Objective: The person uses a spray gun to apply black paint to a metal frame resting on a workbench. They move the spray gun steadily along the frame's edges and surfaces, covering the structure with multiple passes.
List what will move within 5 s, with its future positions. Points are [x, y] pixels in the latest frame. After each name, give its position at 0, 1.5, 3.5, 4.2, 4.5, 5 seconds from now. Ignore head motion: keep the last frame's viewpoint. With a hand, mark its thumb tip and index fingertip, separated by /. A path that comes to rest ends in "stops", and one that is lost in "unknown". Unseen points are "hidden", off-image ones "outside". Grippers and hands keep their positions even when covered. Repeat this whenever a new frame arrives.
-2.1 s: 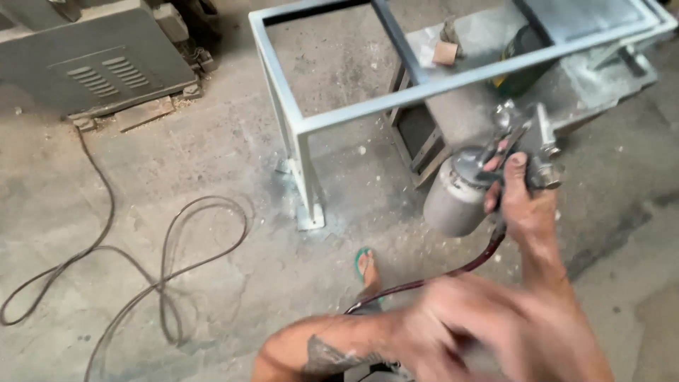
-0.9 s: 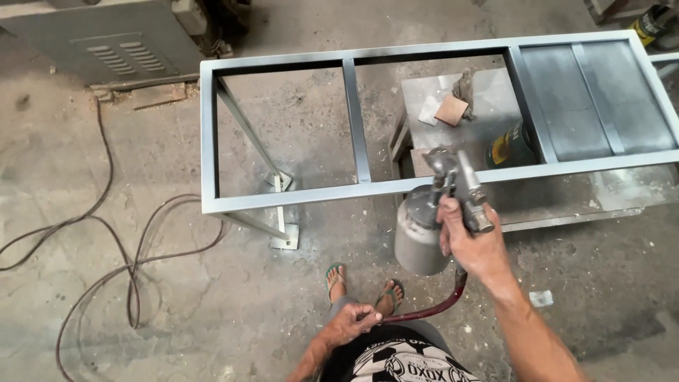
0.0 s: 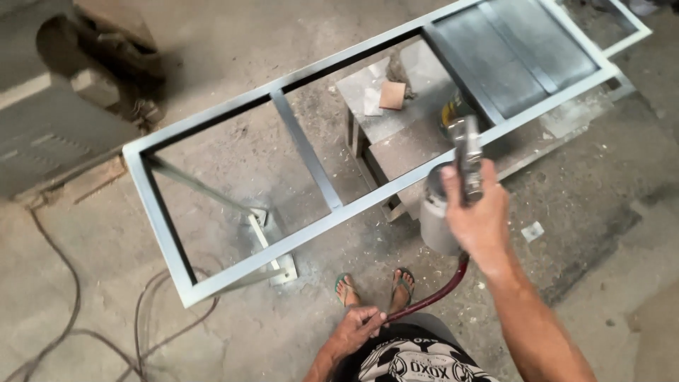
silver spray gun with paint cup: [454, 180] [470, 251] [650, 62] [670, 110] outside outside
dark red air hose: [435, 298] [394, 344] [531, 236] [544, 290] [556, 332] [544, 311]
left hand: [385, 313]/[381, 330] [355, 331]/[340, 341] [425, 337]/[426, 342] [414, 332]/[407, 328] [410, 321]/[406, 315] [408, 321]/[403, 314]
right hand: [445, 169]/[458, 172] [462, 239]/[478, 239] [666, 10]/[644, 47] outside/[666, 100] outside outside

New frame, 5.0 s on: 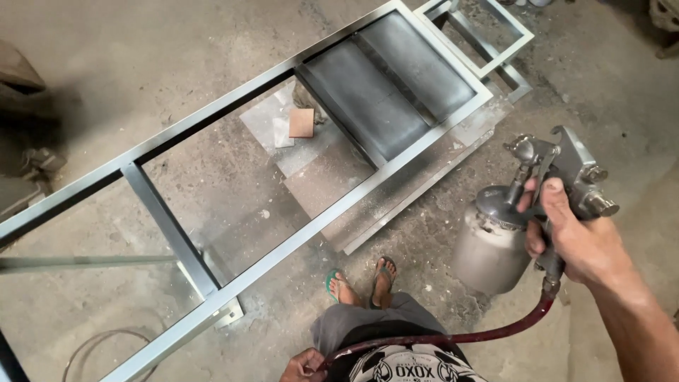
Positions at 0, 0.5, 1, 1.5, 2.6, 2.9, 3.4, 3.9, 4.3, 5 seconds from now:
silver spray gun with paint cup: [525, 204] [525, 232] [494, 217] [507, 244] [454, 110] [461, 96] [485, 128] [550, 194] [552, 198] [503, 86]
dark red air hose: [456, 338] [456, 364] [443, 350] [439, 366] [435, 265] [439, 255] [449, 284] [466, 332] [464, 334] [456, 252]
left hand: [329, 372]/[324, 366] [326, 364]/[319, 359] [324, 368]/[316, 364] [321, 356]/[312, 351] [339, 343]/[333, 345] [341, 341]/[340, 340] [337, 339]/[335, 339] [337, 339]/[335, 335] [336, 341]/[334, 340] [353, 334]/[353, 332]
right hand: [549, 179]/[520, 192] [546, 209]/[524, 230] [514, 206]/[491, 213] [528, 229]/[507, 238] [455, 79]/[456, 100] [456, 54]/[457, 92] [486, 83]/[489, 126] [573, 151]/[553, 173] [582, 152]/[561, 186] [524, 28]/[512, 63]

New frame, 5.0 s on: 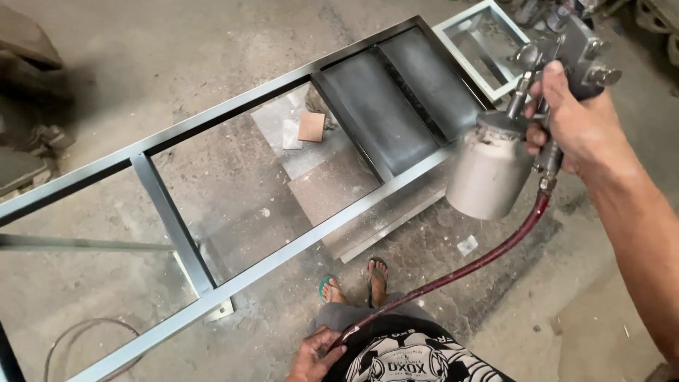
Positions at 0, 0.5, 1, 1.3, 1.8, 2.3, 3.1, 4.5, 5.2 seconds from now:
silver spray gun with paint cup: [522, 117] [549, 106] [530, 103] [495, 108] [539, 87] [455, 124] [192, 266] [190, 265] outside
dark red air hose: [456, 274] [473, 272] [484, 259] [475, 260] [500, 242] [464, 266] [361, 329] [351, 339] outside
left hand: [346, 346]/[345, 344] [369, 336]/[370, 333] [393, 331]/[393, 329] [399, 330]/[398, 327] [408, 320]/[406, 312] [366, 348]/[366, 340] outside outside outside
right hand: [549, 63]/[533, 96] [570, 62]/[552, 85] [536, 57]/[523, 91] [497, 68]/[481, 107] [544, 37]/[537, 68] [453, 69]/[451, 106] [146, 233]/[183, 250] [130, 221]/[181, 242] outside

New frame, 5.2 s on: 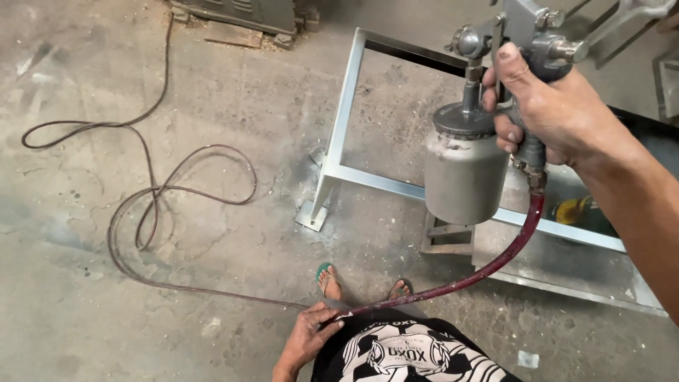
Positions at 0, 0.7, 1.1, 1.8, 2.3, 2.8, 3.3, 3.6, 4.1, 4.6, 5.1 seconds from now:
silver spray gun with paint cup: [493, 108] [629, 182] [660, 233] outside outside outside outside outside outside [591, 114] [585, 175]
dark red air hose: [456, 285] [499, 326] [523, 372] [625, 370] outside outside [644, 352] [650, 368] [614, 335] [547, 272] [553, 309]
left hand: [343, 322]/[348, 318] [359, 309]/[366, 305] [379, 319]/[377, 319] [477, 358]/[470, 355] [509, 372]/[502, 366] [509, 372]/[502, 365] [502, 366]/[494, 363] [504, 371]/[496, 363] [475, 359]/[466, 355] [422, 335]/[417, 334] [430, 342]/[422, 337]
right hand: [502, 39]/[486, 88] [671, 124]/[640, 162] outside/[662, 215] outside outside outside outside outside outside [645, 46]/[592, 83] [612, 135]/[584, 164]

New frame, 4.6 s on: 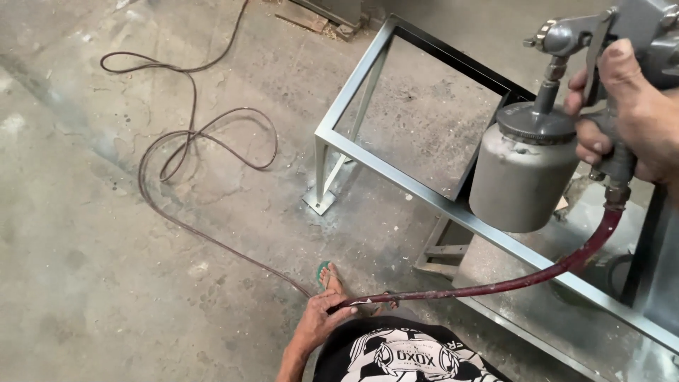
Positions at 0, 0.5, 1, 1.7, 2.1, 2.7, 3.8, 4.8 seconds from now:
silver spray gun with paint cup: [562, 115] [536, 172] [558, 201] [544, 189] [555, 131] [489, 203] [494, 111] outside
dark red air hose: [499, 288] [495, 329] [512, 345] [503, 336] [498, 302] [484, 343] [453, 289] outside
left hand: [356, 309]/[353, 308] [363, 320]/[360, 315] [379, 338]/[377, 333] [374, 338]/[369, 337] [360, 320]/[357, 319] [353, 322]/[352, 320] [318, 298]/[317, 300] outside
right hand: [620, 44]/[574, 86] [567, 131]/[541, 163] [591, 169]/[546, 190] [568, 152]/[543, 182] [612, 76]/[568, 110] [502, 189]/[489, 213] [548, 42]/[521, 83] outside

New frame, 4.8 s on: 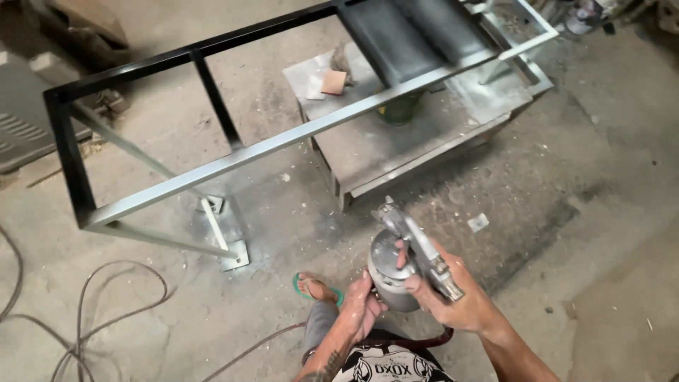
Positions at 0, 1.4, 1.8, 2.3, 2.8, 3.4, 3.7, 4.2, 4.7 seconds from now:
silver spray gun with paint cup: [404, 258] [558, 49] outside [611, 34] outside [579, 2] outside outside [568, 3]
dark red air hose: [416, 344] [512, 210] [512, 167] [565, 193] [535, 155] [558, 143] [537, 125] [533, 120] [566, 130]
left hand: [368, 271]/[389, 270] [424, 230]/[419, 232] [432, 227]/[428, 235] [450, 231]/[444, 231] [460, 229]/[455, 227] [484, 210]/[480, 211] [478, 206]/[477, 211] [475, 204]/[473, 206] [485, 207]/[484, 210]
right hand: [405, 281]/[393, 252] [571, 6]/[555, 34] outside outside/[598, 24] outside outside/[566, 8] outside outside outside/[545, 4]

